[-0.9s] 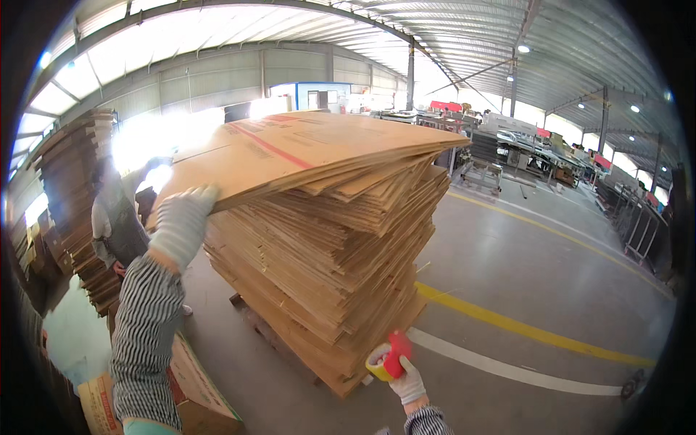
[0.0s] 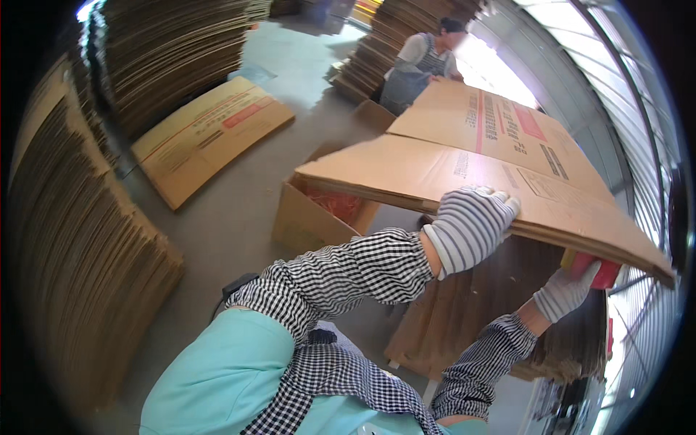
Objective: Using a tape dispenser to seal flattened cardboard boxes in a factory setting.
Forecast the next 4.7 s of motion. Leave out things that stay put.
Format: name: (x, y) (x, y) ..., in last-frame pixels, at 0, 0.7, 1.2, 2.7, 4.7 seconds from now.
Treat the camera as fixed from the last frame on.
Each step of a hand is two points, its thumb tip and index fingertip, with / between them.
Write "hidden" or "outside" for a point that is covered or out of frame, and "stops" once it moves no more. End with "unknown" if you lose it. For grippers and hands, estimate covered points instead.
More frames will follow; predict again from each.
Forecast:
red tape dispenser: (593, 268) (347, 31) (513, 250) (316, 266) (380, 326)
flattened printed cardboard box sheets: (495, 163) (355, 141) (350, 193) (339, 194) (339, 194)
left hand: (497, 237)/(506, 202) (305, 132)/(302, 129) (304, 260)/(301, 263) (310, 241)/(319, 252) (290, 221)/(278, 211)
right hand: (576, 261)/(591, 259) outside (507, 269)/(509, 249) (320, 283)/(324, 273) (374, 330)/(391, 329)

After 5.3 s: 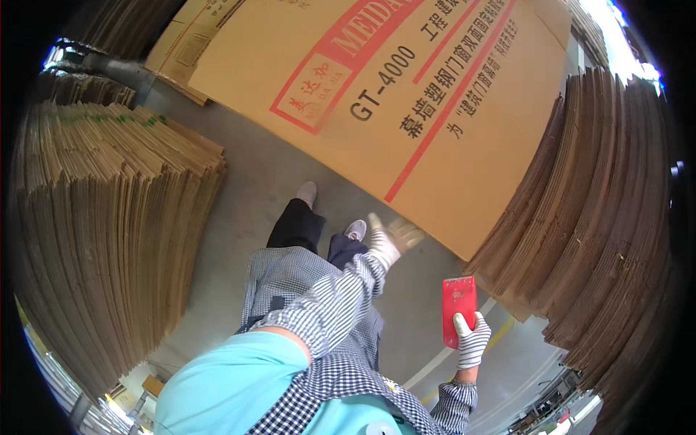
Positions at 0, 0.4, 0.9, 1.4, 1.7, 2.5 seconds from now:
red tape dispenser: (459, 309) (445, 292) (366, 248) (329, 167) (390, 223) (466, 180)
left hand: (364, 201)/(399, 195) (315, 168)/(328, 173) (355, 202)/(371, 209) (264, 105)/(242, 107) (250, 105)/(253, 111) (336, 130)/(320, 111)
right hand: (457, 314)/(462, 313) (455, 306)/(445, 289) (372, 271)/(386, 253) (323, 171)/(352, 170) (391, 235)/(411, 232) (457, 192)/(478, 194)

